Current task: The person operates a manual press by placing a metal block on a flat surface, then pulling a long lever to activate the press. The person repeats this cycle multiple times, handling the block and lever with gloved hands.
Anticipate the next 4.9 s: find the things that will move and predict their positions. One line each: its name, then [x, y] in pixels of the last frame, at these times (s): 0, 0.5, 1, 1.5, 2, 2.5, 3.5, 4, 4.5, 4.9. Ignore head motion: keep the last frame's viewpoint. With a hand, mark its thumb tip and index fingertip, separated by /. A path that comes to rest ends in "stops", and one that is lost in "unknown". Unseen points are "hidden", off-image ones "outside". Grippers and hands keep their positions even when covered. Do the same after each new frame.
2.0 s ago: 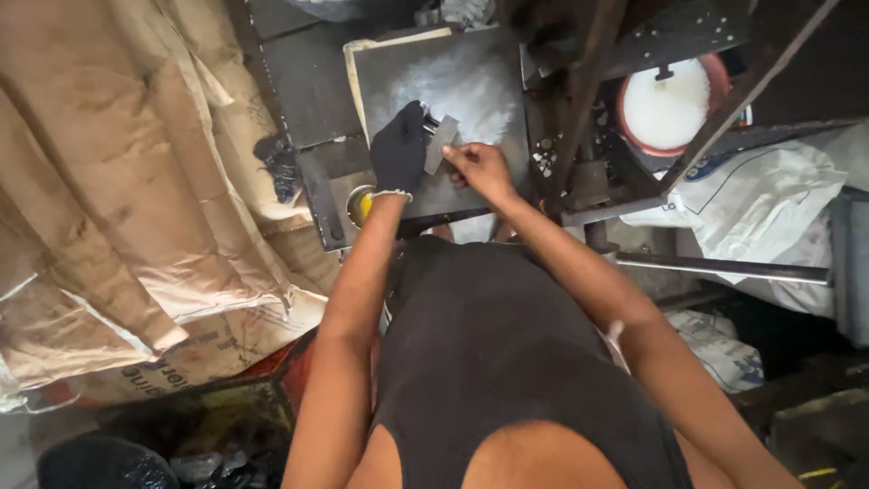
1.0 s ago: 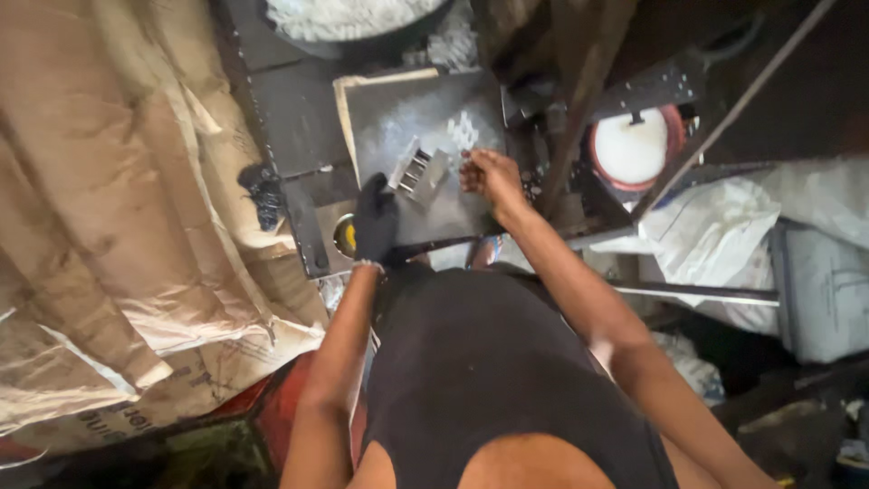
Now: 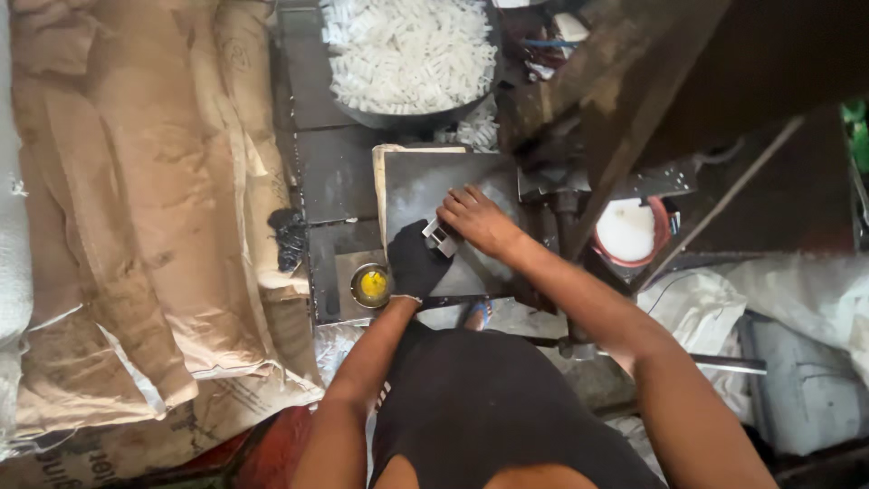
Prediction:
metal mold plate with pins: [432, 231] [433, 226] [462, 233] [514, 238] hidden hidden [319, 356] [329, 361] [351, 321] [353, 306]
metal mold block with holes: [447, 243] [446, 237] [476, 236] [516, 240] [528, 245] [532, 232] [475, 222] stops
small steel bowl of yellow oil: [372, 285] [372, 285] [372, 285] [372, 285] [372, 285] [372, 285] [374, 283] [351, 214] [349, 192] [349, 192]
left hand: [450, 248]/[435, 236] [447, 253]/[423, 234] [471, 261]/[465, 197] [502, 244]/[516, 206] [520, 258]/[540, 218] [529, 247]/[543, 199] [280, 345]/[312, 320] [299, 352]/[319, 330] [328, 308]/[343, 295] [333, 292]/[351, 279]
right hand: [457, 224]/[443, 212] [463, 229]/[450, 205] [616, 265]/[621, 256] [613, 257]/[618, 252] [620, 259]/[623, 253] [614, 259]/[617, 253] [396, 308]/[393, 295] [364, 242]/[362, 235] [366, 211]/[354, 168] [371, 221]/[352, 180]

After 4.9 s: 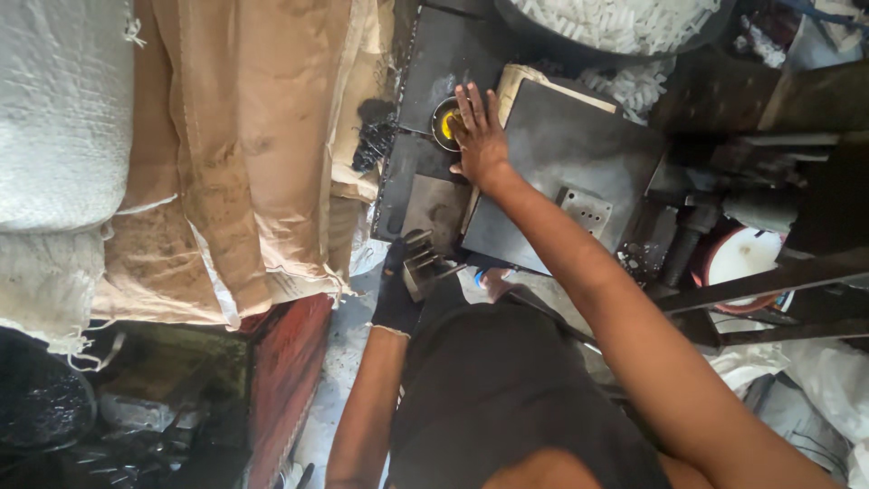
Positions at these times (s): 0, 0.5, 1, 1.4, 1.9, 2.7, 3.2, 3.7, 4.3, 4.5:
metal mold plate with pins: [420, 268] [436, 251] [501, 276] [489, 275] [412, 279] [419, 259] [494, 264] [506, 292] [512, 205] [508, 211]
metal mold block with holes: [584, 215] [584, 215] [584, 215] [584, 215] [584, 215] [584, 215] [584, 215] [584, 215] [563, 232] [550, 226]
left hand: [400, 242]/[420, 233] [420, 225]/[441, 226] [510, 247]/[524, 251] [491, 246]/[505, 250] [392, 252]/[408, 252] [397, 227]/[425, 223] [494, 241]/[513, 243] [522, 278]/[533, 262] [526, 247]/[523, 181] [508, 247]/[526, 185]
right hand: [452, 171]/[451, 118] [498, 219]/[492, 182] [558, 292]/[531, 260] [537, 317]/[516, 290] [447, 182]/[451, 142] [475, 237]/[466, 201] [561, 308]/[527, 284] [569, 319]/[543, 291] [558, 274]/[591, 226] [569, 250]/[581, 199]

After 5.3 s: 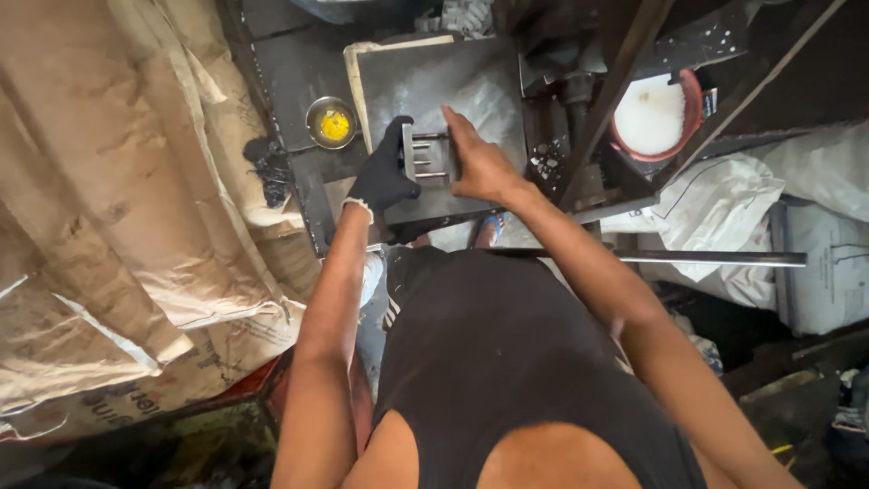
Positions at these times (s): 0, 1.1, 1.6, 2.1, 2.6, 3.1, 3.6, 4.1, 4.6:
metal mold plate with pins: [411, 152] [426, 144] [431, 145] [426, 128] [426, 128] [426, 128] [426, 128] [436, 126] [492, 85]
metal mold block with holes: [454, 156] [436, 134] [446, 130] [439, 136] [439, 136] [439, 136] [439, 136] [446, 130] [501, 88]
flat metal mold cover plate: hidden hidden hidden hidden hidden hidden [491, 150] [462, 140] [514, 94]
left hand: [414, 193]/[405, 121] [432, 147]/[422, 131] [440, 157]/[426, 134] [431, 193]/[433, 186] [524, 106]/[516, 91] [531, 117]/[527, 96] [436, 182]/[423, 165] [455, 157]/[424, 114] [498, 118]/[486, 77]
right hand: [456, 191]/[449, 108] [456, 118]/[414, 88] [484, 179]/[452, 136] [486, 207]/[471, 180] [575, 205]/[579, 201] [616, 183]/[617, 193] [478, 172]/[510, 126] [466, 155]/[472, 132] [616, 158]/[618, 152]

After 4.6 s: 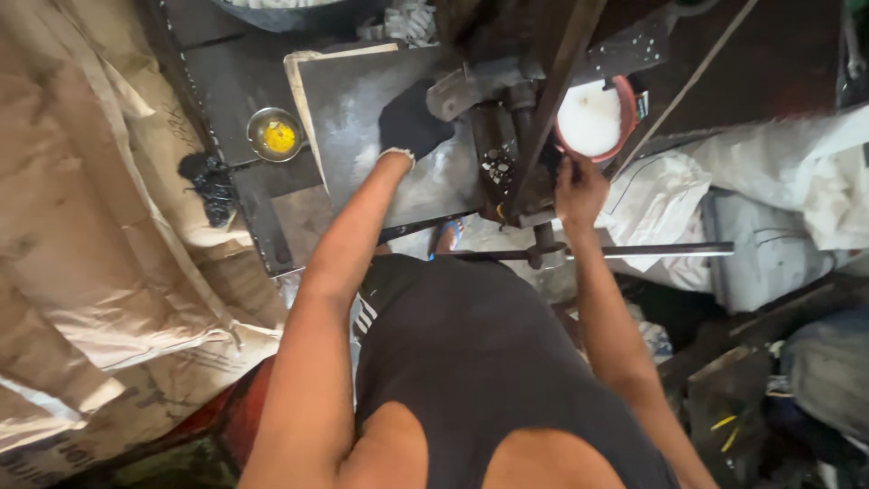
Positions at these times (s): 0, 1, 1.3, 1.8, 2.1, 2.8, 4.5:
long steel vise handle bar: [547, 254] [547, 254] [547, 254] [551, 262] [546, 265] [549, 252] [586, 253]
left hand: [451, 126]/[435, 85] [514, 88]/[492, 55] [461, 107]/[460, 97] [437, 201]/[436, 197] [477, 264]/[470, 253] [465, 285]/[445, 272] [554, 158]/[553, 159]
right hand: [568, 157]/[569, 151] [565, 160]/[567, 155] [587, 190]/[589, 188] [530, 235]/[521, 228] [540, 237]/[532, 242] [695, 181]/[692, 204] unknown

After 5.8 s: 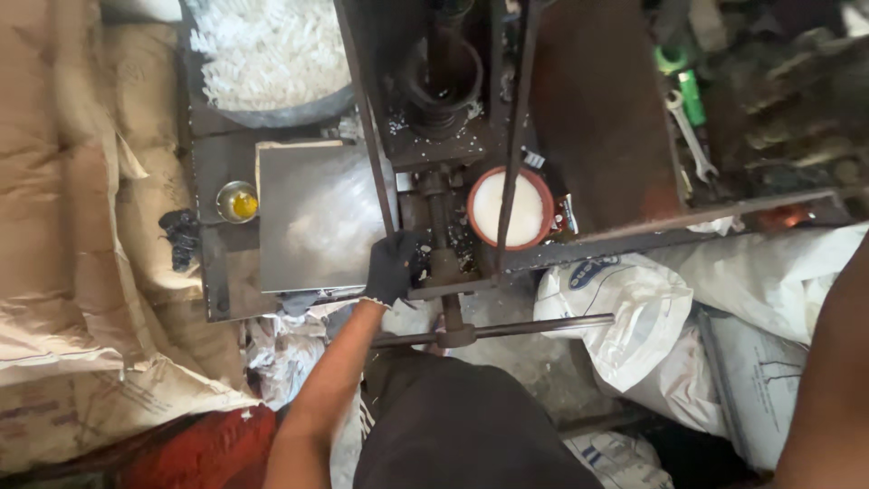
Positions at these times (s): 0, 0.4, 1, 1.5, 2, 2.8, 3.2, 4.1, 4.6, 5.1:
long steel vise handle bar: [456, 334] [456, 334] [456, 336] [482, 330] [479, 330] [481, 343] stops
left hand: [415, 237]/[423, 238] [410, 243]/[410, 235] [376, 351]/[363, 348] [382, 333]/[375, 332] [386, 315]/[388, 318] [376, 210]/[373, 198] [420, 172]/[403, 149] [286, 217]/[269, 202] [266, 262]/[272, 254] [325, 225]/[320, 214]

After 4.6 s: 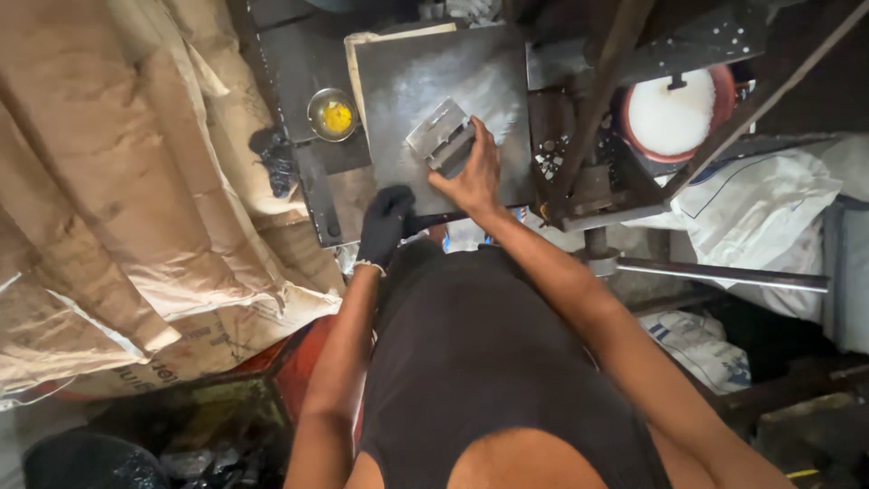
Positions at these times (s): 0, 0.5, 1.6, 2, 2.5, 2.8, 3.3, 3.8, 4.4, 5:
metal mold plate with pins: [429, 126] [429, 126] [426, 141] [427, 149] [442, 147] [457, 166] [455, 158] [452, 150] [423, 121] [415, 133]
metal mold block with holes: [440, 134] [440, 134] [438, 143] [441, 151] [456, 150] [479, 165] [504, 167] [478, 155] [443, 145] [442, 150]
flat metal mold cover plate: [455, 151] [477, 151] hidden hidden hidden hidden hidden hidden hidden hidden
left hand: [408, 206]/[409, 196] [482, 166]/[468, 150] [442, 136]/[437, 113] [401, 118]/[410, 94] [461, 170]/[451, 123] [466, 133]/[483, 137] [503, 174]/[514, 125] [450, 184]/[463, 110] [427, 110]/[419, 100] [396, 142]/[395, 128]
right hand: [435, 178]/[480, 124] [531, 200]/[533, 184] [612, 164]/[616, 161] [612, 160]/[615, 158] [622, 169]/[625, 168] [620, 172]/[625, 170] [622, 174]/[627, 169] [583, 196]/[586, 189] [453, 154]/[452, 156] [495, 159]/[490, 160]

